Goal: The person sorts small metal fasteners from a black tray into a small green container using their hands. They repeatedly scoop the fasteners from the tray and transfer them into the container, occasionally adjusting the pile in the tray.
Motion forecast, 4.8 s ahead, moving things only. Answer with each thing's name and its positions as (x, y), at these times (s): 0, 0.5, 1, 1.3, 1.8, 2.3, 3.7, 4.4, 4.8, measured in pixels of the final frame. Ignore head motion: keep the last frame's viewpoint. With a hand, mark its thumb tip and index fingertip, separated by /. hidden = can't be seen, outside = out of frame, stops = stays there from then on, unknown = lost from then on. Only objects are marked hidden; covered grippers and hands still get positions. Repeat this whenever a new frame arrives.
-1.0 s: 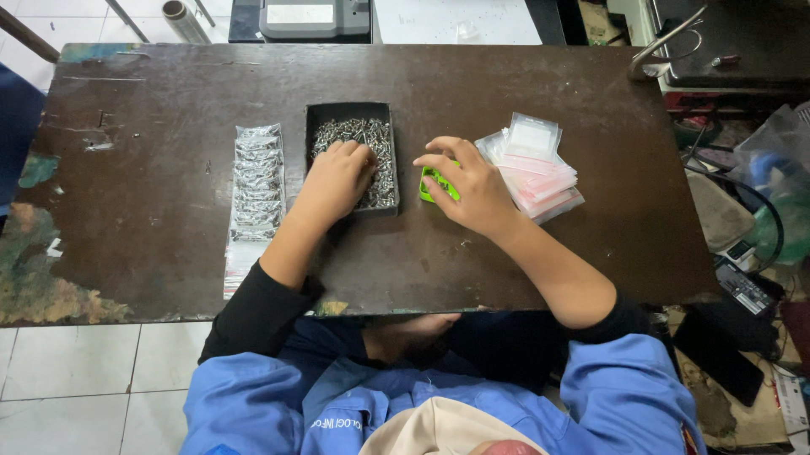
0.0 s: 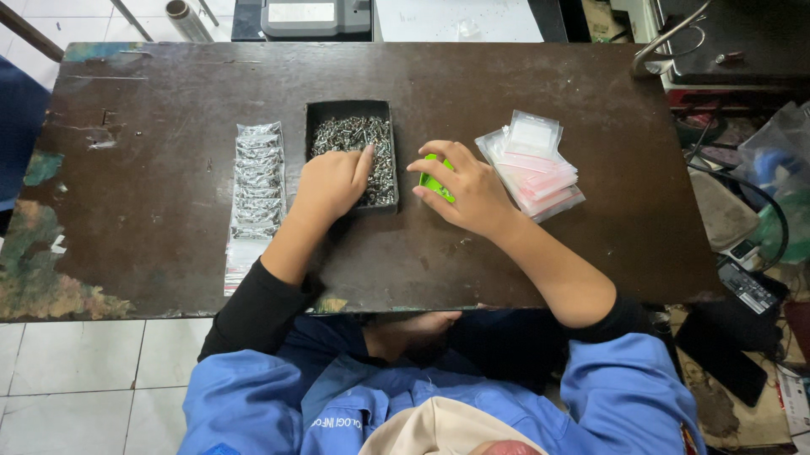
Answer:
handful of small metal fasteners: hidden hidden hidden hidden (333, 158) (368, 179) (373, 189) (398, 217) (398, 218)
left hand: (373, 151)/(359, 177) (383, 158)/(353, 183) (356, 129)/(350, 160) (361, 131)/(356, 157) (316, 119)/(328, 143) (342, 152)/(377, 123) (334, 163)/(381, 138) (357, 180)/(414, 167) (360, 181)/(416, 168)
right hand: (416, 188)/(415, 169) (413, 193)/(414, 172) (410, 196)/(410, 176) (407, 201)/(407, 179) (407, 202)/(407, 181) (409, 180)/(401, 171) (435, 162)/(430, 141) (401, 204)/(398, 197) (402, 206)/(404, 202)

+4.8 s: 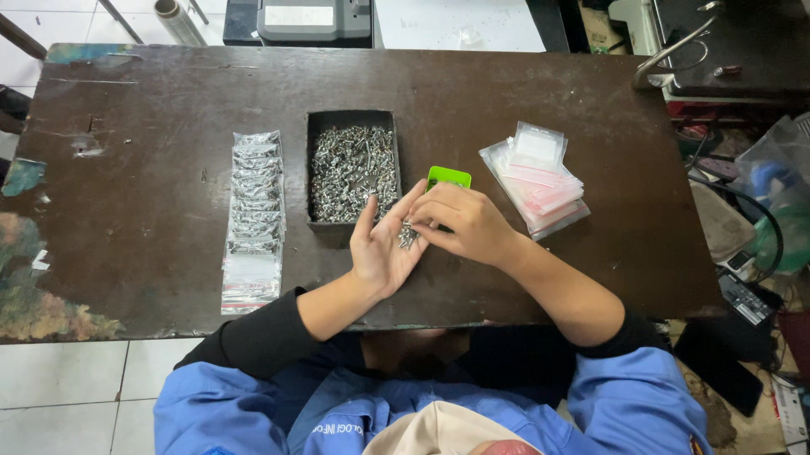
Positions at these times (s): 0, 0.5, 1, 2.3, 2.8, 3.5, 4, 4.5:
left hand: (367, 198)/(425, 184) (365, 195)/(425, 182) (363, 195)/(424, 178) (368, 201)/(426, 186) (351, 194)/(425, 181) (347, 196)/(420, 176) (357, 200)/(426, 181) (358, 197)/(428, 183)
right hand: (412, 225)/(414, 221) (416, 219)/(411, 214) (451, 176)/(440, 170) (414, 225)/(413, 219) (428, 205)/(424, 193) (452, 167)/(456, 144) (407, 240)/(402, 231) (417, 214)/(416, 206)

